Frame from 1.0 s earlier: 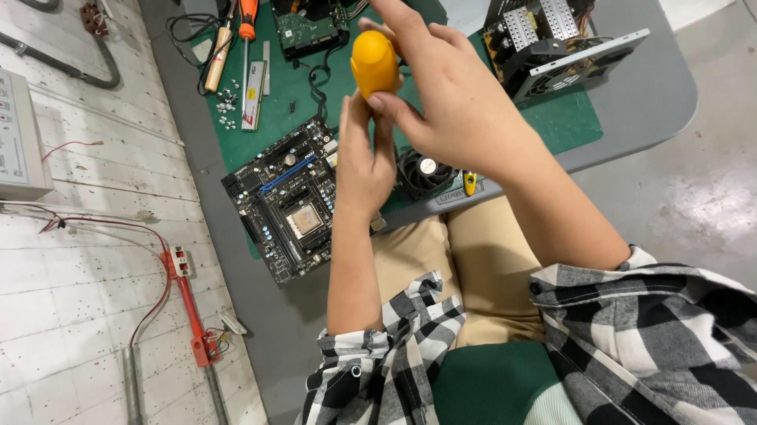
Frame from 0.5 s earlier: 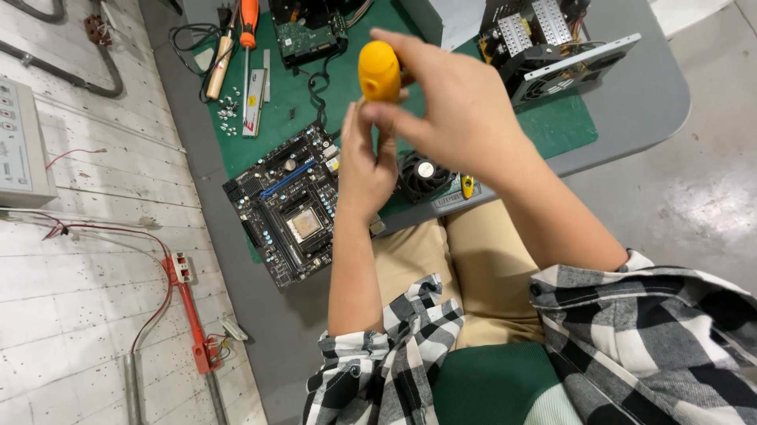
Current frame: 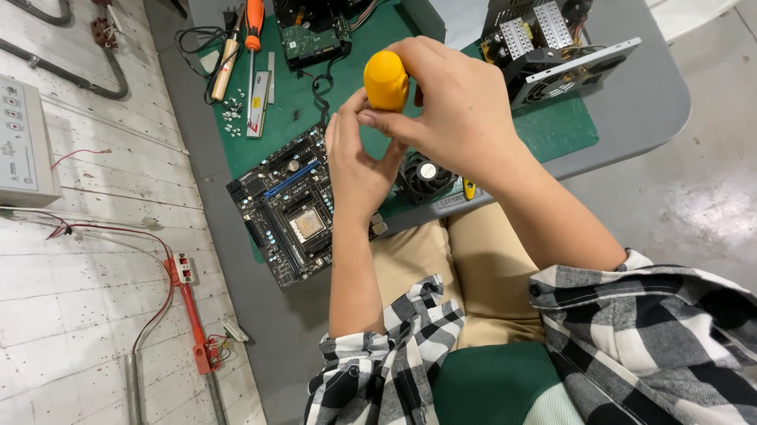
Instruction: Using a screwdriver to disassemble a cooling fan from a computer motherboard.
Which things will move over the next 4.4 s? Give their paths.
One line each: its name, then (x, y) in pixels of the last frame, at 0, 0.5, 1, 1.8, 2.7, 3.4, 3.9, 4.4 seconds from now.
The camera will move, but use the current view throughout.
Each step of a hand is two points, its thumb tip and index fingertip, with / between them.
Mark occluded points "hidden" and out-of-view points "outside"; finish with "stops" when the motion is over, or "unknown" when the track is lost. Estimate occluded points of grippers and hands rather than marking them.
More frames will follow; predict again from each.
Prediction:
yellow-handled screwdriver: (386, 85) (402, 72) (470, 32) (539, 54) (549, 93) (535, 100) (515, 145) hidden
left hand: (404, 129)/(373, 93) (371, 145)/(381, 118) (348, 125)/(336, 124) (280, 97)/(284, 111) (467, 170)/(464, 168) (448, 192)/(430, 145) (449, 193)/(425, 146) (449, 196)/(426, 149)
right hand: (364, 114)/(389, 66) (372, 83)/(408, 27) (465, 0)/outside (555, 35)/outside (616, 61)/(557, 58) (565, 96)/(519, 77) (552, 121)/(503, 148) (506, 67)/(521, 121)

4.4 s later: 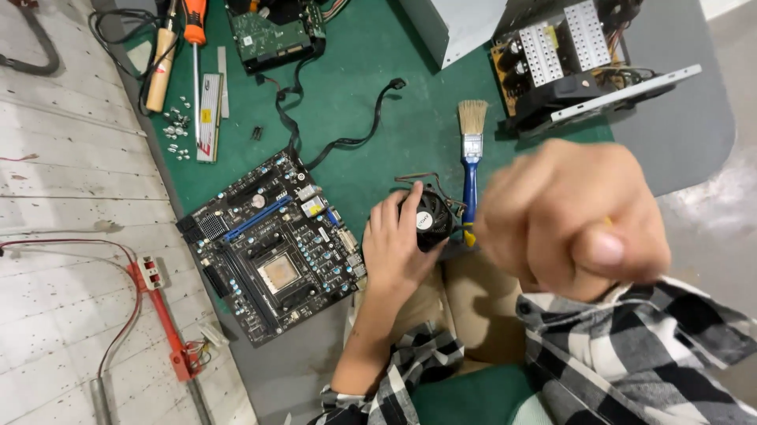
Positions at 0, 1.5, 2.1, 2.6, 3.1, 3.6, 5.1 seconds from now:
yellow-handled screwdriver: hidden (461, 258) (533, 275) (596, 290) (538, 249) (507, 227) (479, 265)
left hand: (444, 237)/(417, 185) (432, 230)/(420, 188) (444, 238)/(416, 185) (443, 259)/(472, 234) (458, 224)/(451, 234) (463, 222)/(481, 232) (456, 232)/(457, 199)
right hand: (579, 256)/(581, 296) (472, 291)/(471, 319) (555, 394)/(504, 385) (606, 345)/(578, 358) (568, 257)/(495, 263) (654, 282)/(519, 253) (543, 334)/(469, 289)

